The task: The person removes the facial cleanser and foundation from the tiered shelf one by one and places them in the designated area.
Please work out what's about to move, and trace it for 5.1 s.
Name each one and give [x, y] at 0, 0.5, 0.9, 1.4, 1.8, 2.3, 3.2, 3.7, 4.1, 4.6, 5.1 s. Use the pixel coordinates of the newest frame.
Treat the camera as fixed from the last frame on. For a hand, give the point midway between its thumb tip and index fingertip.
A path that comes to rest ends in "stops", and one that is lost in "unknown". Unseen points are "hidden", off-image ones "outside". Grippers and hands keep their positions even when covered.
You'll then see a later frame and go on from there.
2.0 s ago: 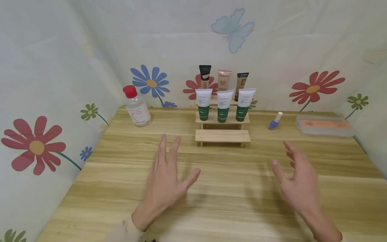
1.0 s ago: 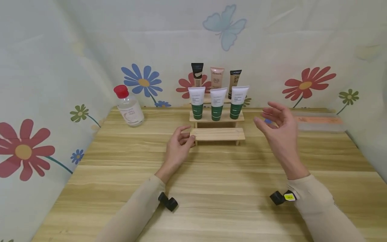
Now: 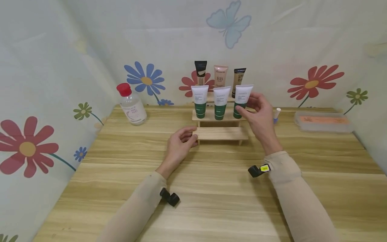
white and green facial cleanser tube: [241, 101] [242, 101] [251, 95] [287, 89] [322, 87] [348, 94] [358, 123] [350, 134] [350, 136] [348, 141] [344, 148]
right hand: [236, 101] [236, 101] [245, 97] [279, 91] [311, 90] [338, 95] [349, 125] [342, 135] [341, 137] [344, 141] [339, 145]

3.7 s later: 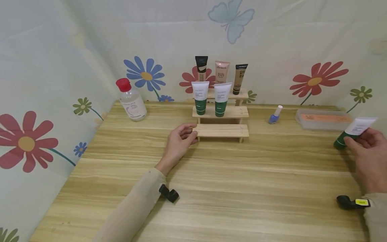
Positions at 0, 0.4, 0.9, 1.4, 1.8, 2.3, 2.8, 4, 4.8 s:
white and green facial cleanser tube: [353, 132] [352, 135] [350, 140] [344, 147] [342, 151] [343, 151] [351, 153] stops
right hand: [344, 133] [344, 136] [346, 139] [341, 144] [341, 144] [351, 141] [348, 112] [247, 89] [219, 99]

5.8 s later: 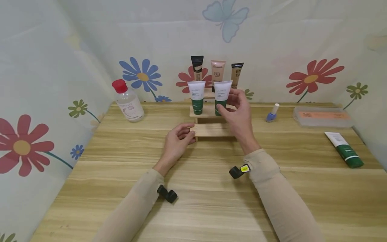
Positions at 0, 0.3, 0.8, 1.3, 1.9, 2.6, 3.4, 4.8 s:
white and green facial cleanser tube: [222, 97] [234, 92] [265, 87] [293, 89] [322, 101] [327, 130] [319, 141] [314, 146]
right hand: [218, 98] [230, 93] [259, 88] [287, 89] [314, 101] [320, 129] [313, 141] [314, 141]

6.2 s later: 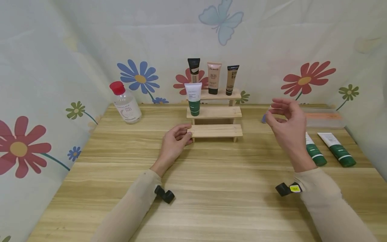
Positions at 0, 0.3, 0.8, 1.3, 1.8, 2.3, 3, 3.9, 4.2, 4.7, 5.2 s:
white and green facial cleanser tube: [194, 99] [194, 99] [194, 99] [194, 99] [194, 99] [194, 98] [200, 97] [244, 92] [263, 93] [290, 102] [295, 120]
right hand: [264, 106] [247, 100] [226, 97] [208, 95] [195, 98] [191, 98] [197, 96] [240, 91] [258, 92] [284, 101] [290, 118]

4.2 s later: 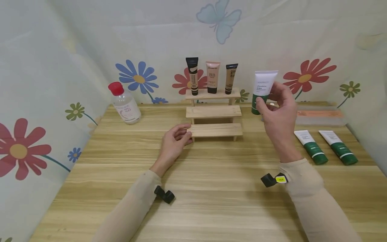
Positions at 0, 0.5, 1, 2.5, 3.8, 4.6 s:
white and green facial cleanser tube: [262, 92] [290, 100] [295, 119] [280, 138] [278, 142] [276, 144]
right hand: [257, 91] [283, 99] [290, 117] [276, 133] [279, 134] [283, 119]

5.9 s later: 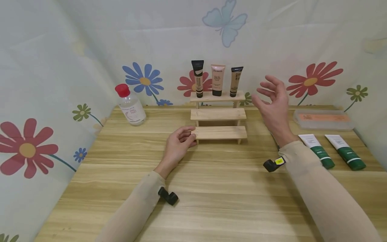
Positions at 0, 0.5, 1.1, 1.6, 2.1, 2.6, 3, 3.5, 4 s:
tan foundation tube with black ends: [235, 81] [235, 81] [235, 81] [235, 81] [237, 82] [247, 83] [255, 91] [270, 105] [295, 113]
right hand: [253, 86] [239, 82] [232, 81] [230, 81] [232, 81] [241, 83] [251, 90] [265, 103] [290, 110]

